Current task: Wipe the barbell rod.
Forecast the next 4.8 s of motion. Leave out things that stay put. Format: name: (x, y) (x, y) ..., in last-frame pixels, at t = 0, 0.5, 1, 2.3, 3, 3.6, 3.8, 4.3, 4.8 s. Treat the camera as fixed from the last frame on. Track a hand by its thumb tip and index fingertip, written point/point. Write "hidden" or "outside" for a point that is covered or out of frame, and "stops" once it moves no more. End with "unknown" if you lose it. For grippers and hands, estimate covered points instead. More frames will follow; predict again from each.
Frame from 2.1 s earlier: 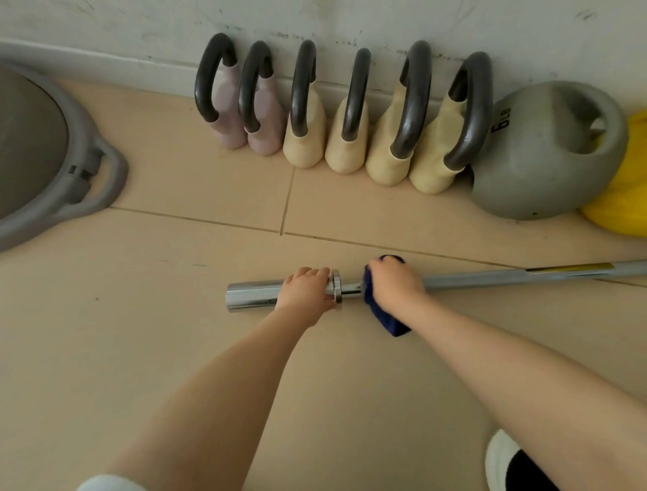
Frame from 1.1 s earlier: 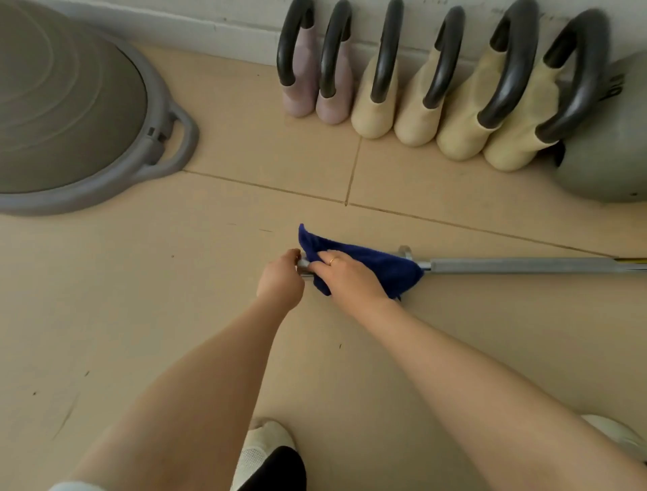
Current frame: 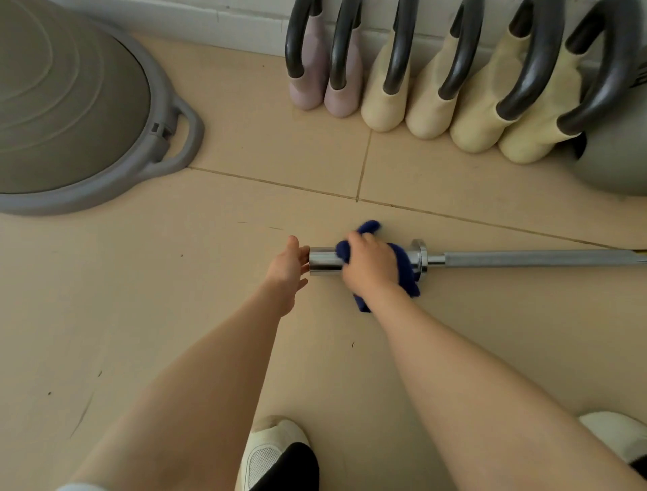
blue cleaning cloth: (388, 266) (361, 268) (353, 258) (370, 274) (357, 253) (354, 266) (341, 259) (345, 259) (339, 250)
left hand: (293, 240)/(313, 249) (295, 241)/(320, 252) (294, 231)/(319, 245) (314, 233)/(306, 250) (302, 228)/(311, 243) (303, 226)/(314, 239) (301, 225)/(312, 238) (297, 223)/(319, 239) (296, 222)/(313, 240)
right hand: (345, 259)/(342, 242) (315, 273)/(308, 249) (319, 263)/(311, 248) (370, 273)/(361, 252) (341, 265)/(329, 242) (337, 251)/(327, 233) (346, 254)/(332, 236) (337, 256)/(326, 238) (340, 275)/(325, 239)

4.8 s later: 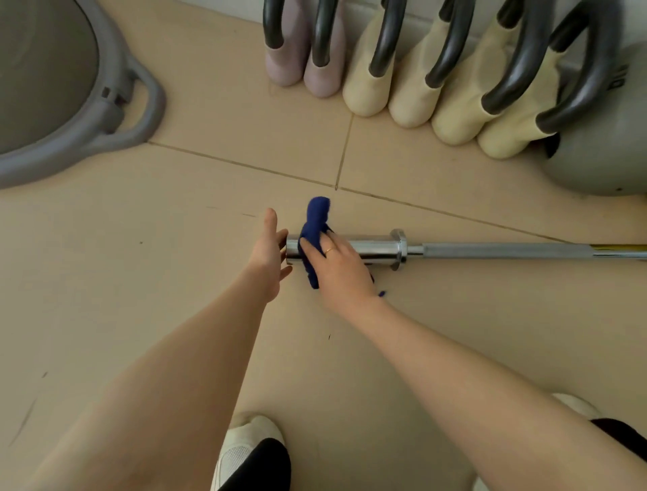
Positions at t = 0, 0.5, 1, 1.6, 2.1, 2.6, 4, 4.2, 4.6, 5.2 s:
blue cleaning cloth: (317, 241) (334, 258) (344, 257) (367, 256) (347, 241) (372, 237) (479, 251) (470, 248) (501, 254) (532, 258)
chrome barbell rod: (465, 250) (456, 249) (452, 250) (450, 253) (447, 230) (456, 228) (477, 239) (498, 239) (510, 237) (519, 241)
left hand: (273, 210)/(290, 229) (272, 212)/(289, 229) (264, 214)/(291, 231) (296, 263)/(296, 227) (295, 213)/(296, 207) (290, 207)/(297, 216) (396, 243)/(399, 213) (396, 242)/(398, 216) (410, 238)/(418, 202) (460, 264)/(473, 222)
right hand: (319, 267)/(304, 229) (335, 254)/(322, 223) (330, 250)/(329, 229) (361, 270)/(371, 230) (337, 247)/(347, 197) (364, 250)/(376, 207) (496, 245)/(490, 234) (431, 240)/(424, 227) (538, 237)/(525, 231) (570, 248)/(548, 237)

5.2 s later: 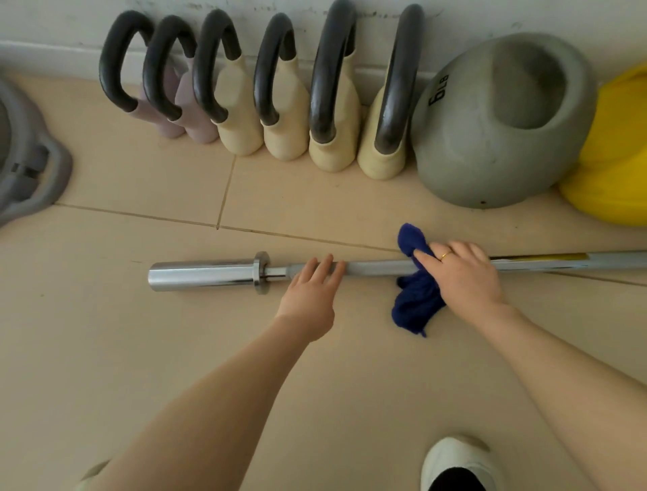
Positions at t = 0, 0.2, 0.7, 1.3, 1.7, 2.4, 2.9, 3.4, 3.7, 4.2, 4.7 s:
blue cleaning cloth: (417, 283) (449, 281) (451, 282) (452, 276) (406, 271) (381, 267) (358, 274) (390, 272) (386, 264) (418, 270) (423, 269)
chrome barbell rod: (389, 267) (405, 268) (411, 267) (408, 259) (388, 258) (364, 261) (348, 261) (361, 261) (367, 260) (397, 262) (399, 263)
left hand: (327, 297)/(340, 251) (333, 294)/(340, 251) (331, 301)/(344, 254) (319, 291)/(348, 249) (323, 283)/(344, 248) (270, 281)/(274, 234) (270, 281)/(272, 239) (264, 279)/(274, 240) (284, 276)/(307, 236) (331, 287)/(354, 247) (335, 291)/(354, 247)
right hand: (449, 271)/(435, 259) (452, 272)/(460, 245) (471, 281)/(466, 252) (458, 265)/(460, 240) (414, 258)/(409, 239) (371, 259)/(378, 238) (372, 257)/(377, 242) (416, 259)/(410, 246) (377, 269)/(385, 247) (429, 257)/(427, 250) (442, 248)/(440, 243)

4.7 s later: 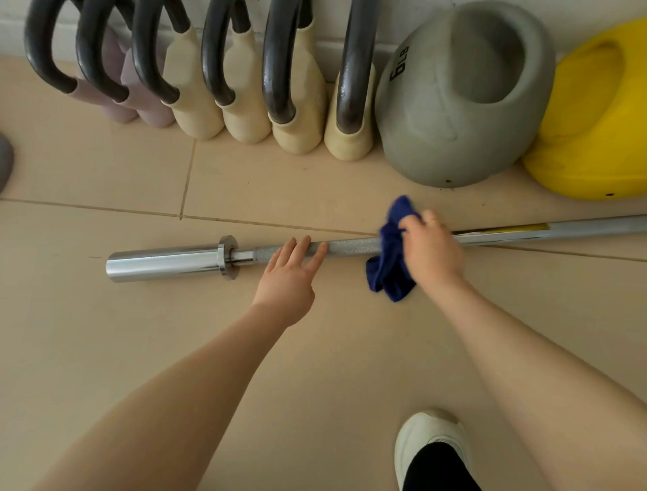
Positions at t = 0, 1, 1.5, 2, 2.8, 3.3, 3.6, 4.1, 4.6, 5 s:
blue cleaning cloth: (393, 251) (354, 253) (294, 258) (260, 255) (294, 263) (322, 259) (380, 265) (410, 265) (448, 253) (426, 264)
chrome barbell rod: (368, 246) (331, 251) (364, 256) (339, 263) (344, 261) (370, 254) (343, 264) (368, 262) (382, 246) (377, 241)
left hand: (305, 277)/(323, 232) (296, 274)/(318, 238) (240, 275)/(233, 226) (242, 286)/(230, 231) (241, 284)/(231, 230) (236, 270)/(239, 227) (293, 303)/(302, 284) (283, 292)/(297, 276) (285, 254)/(302, 236) (284, 252)/(282, 221)
right hand: (410, 229)/(409, 224) (366, 238)/(364, 237) (305, 243)/(310, 248) (255, 249)/(259, 250) (279, 247)/(293, 248) (314, 255)/(319, 251) (402, 245)/(406, 242) (432, 256)/(428, 244) (450, 259)/(451, 236) (438, 253)/(443, 243)

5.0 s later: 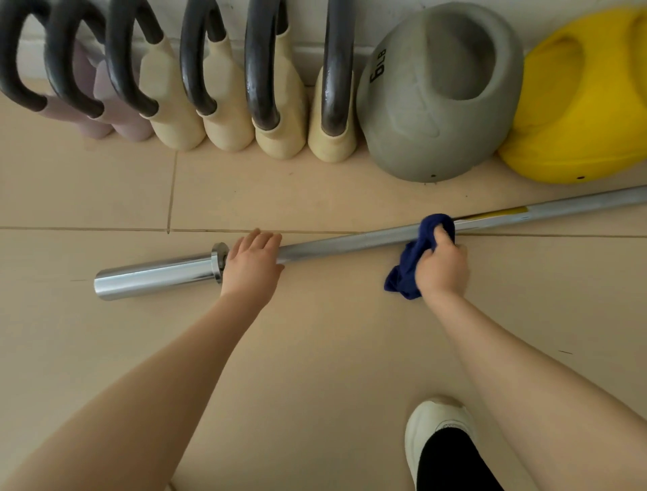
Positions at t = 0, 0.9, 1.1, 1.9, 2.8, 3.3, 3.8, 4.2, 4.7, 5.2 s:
blue cleaning cloth: (419, 257) (281, 272) (251, 283) (312, 259) (267, 263) (348, 237) (419, 239) (390, 246) (348, 262) (282, 266)
chrome barbell rod: (370, 239) (338, 242) (337, 242) (304, 246) (333, 240) (382, 233) (368, 241) (361, 242) (377, 238) (342, 245)
left hand: (278, 258)/(274, 227) (226, 284)/(225, 244) (224, 296)/(224, 251) (223, 291)/(227, 250) (228, 276)/(229, 239) (283, 263)/(296, 229) (292, 253)/(310, 228) (291, 253)/(309, 228) (278, 257)/(284, 217) (215, 279)/(225, 238)
right hand: (429, 246)/(433, 235) (286, 257)/(283, 249) (260, 264)/(257, 247) (319, 241)/(323, 222) (275, 258)/(275, 244) (361, 259)/(350, 235) (431, 250)/(426, 228) (397, 254)/(390, 234) (355, 259)/(357, 239) (293, 263)/(295, 244)

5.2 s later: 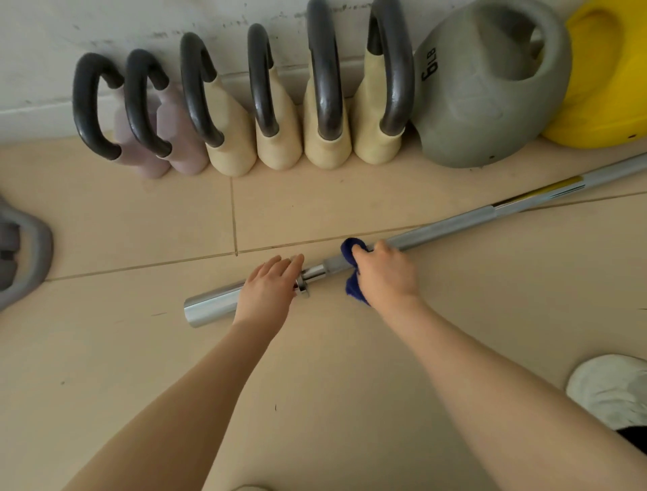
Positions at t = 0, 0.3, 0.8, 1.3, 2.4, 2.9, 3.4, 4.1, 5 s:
blue cleaning cloth: (356, 268) (362, 282) (390, 265) (456, 244) (422, 264) (384, 270) (329, 286) (344, 265) (475, 241)
chrome barbell rod: (414, 237) (420, 237) (441, 232) (433, 240) (437, 235) (425, 232) (409, 238) (408, 240) (439, 242)
left hand: (295, 290)/(298, 250) (321, 287)/(306, 245) (337, 289)/(335, 255) (382, 253)/(387, 224) (373, 254)/(383, 237) (319, 292)/(308, 243) (307, 288)/(304, 235) (311, 289)/(306, 240) (377, 271)/(397, 233)
right hand: (368, 263)/(364, 245) (382, 255)/(379, 246) (411, 253)/(399, 232) (479, 230)/(471, 222) (441, 250)/(432, 246) (384, 266)/(378, 263) (335, 277)/(326, 275) (360, 255)/(357, 244) (490, 236)/(485, 218)

